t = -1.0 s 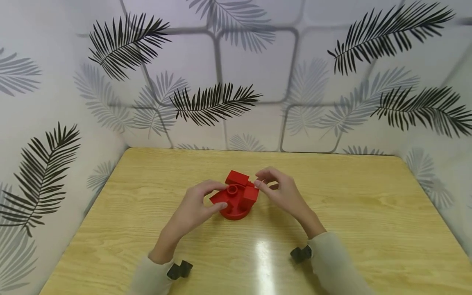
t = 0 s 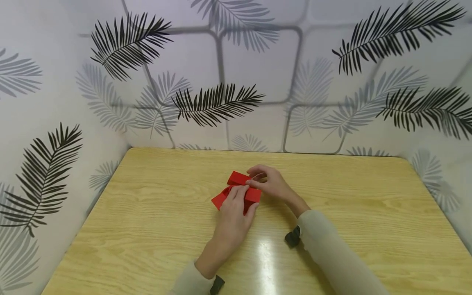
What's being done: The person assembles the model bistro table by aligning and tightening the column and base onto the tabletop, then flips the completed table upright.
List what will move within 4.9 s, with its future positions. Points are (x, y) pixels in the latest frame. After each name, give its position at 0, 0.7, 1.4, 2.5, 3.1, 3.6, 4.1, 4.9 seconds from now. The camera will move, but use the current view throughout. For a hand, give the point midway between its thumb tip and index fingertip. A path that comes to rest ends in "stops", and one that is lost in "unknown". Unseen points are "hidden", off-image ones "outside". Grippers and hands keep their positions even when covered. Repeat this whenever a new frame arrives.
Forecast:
red round tabletop: (235, 202) (235, 201) (237, 199) (240, 194) (243, 198) (244, 197) (245, 199) (245, 201)
red square table leg: (220, 200) (217, 196) (218, 193) (223, 178) (231, 177) (234, 176) (237, 177) (243, 179)
red square table leg: (251, 198) (249, 200) (247, 202) (237, 199) (233, 200) (234, 198) stops
red square table leg: (239, 179) (240, 179) (246, 180) (265, 173) (274, 183) (279, 190) (273, 191) (264, 190)
left hand: (255, 193) (252, 194) (250, 195) (245, 195) (241, 196) (238, 193) (236, 194) (234, 191)
right hand: (248, 176) (247, 176) (250, 178) (266, 173) (269, 173) (277, 173) (276, 176) (271, 181)

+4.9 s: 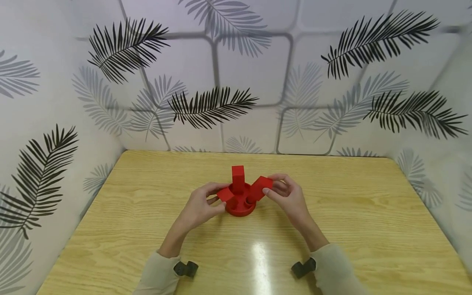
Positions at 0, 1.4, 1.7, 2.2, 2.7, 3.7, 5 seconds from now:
red square table leg: (259, 189) (255, 194) (255, 195) (251, 197) (248, 196) (247, 194) (252, 192)
right hand: (266, 181) (257, 186) (256, 188) (256, 191) (247, 191) (250, 188) (254, 184)

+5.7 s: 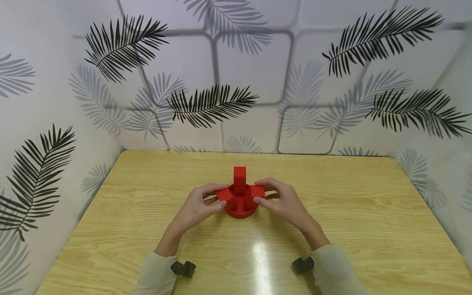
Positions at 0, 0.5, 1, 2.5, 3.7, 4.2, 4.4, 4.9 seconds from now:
red round tabletop: (241, 203) (240, 202) (240, 203) (240, 202) (241, 200) (239, 190) (242, 183) (241, 183)
red square table leg: (240, 179) (240, 179) (240, 179) (240, 179) (240, 175) (239, 171) (243, 166) (242, 185)
red square table leg: (226, 197) (226, 197) (226, 197) (227, 197) (227, 186) (225, 174) (229, 167) (227, 163)
red square table leg: (254, 195) (254, 196) (254, 196) (254, 197) (254, 187) (253, 173) (257, 167) (256, 162)
left hand: (229, 192) (229, 191) (229, 191) (233, 192) (233, 192) (230, 183) stops

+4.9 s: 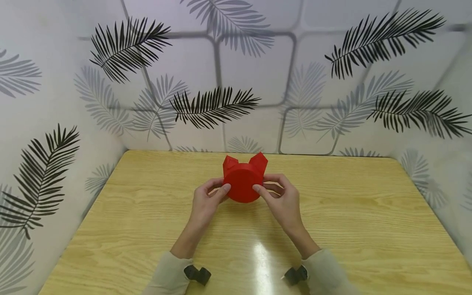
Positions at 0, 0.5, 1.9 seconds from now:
red square table leg: (244, 186) (243, 206) (246, 216)

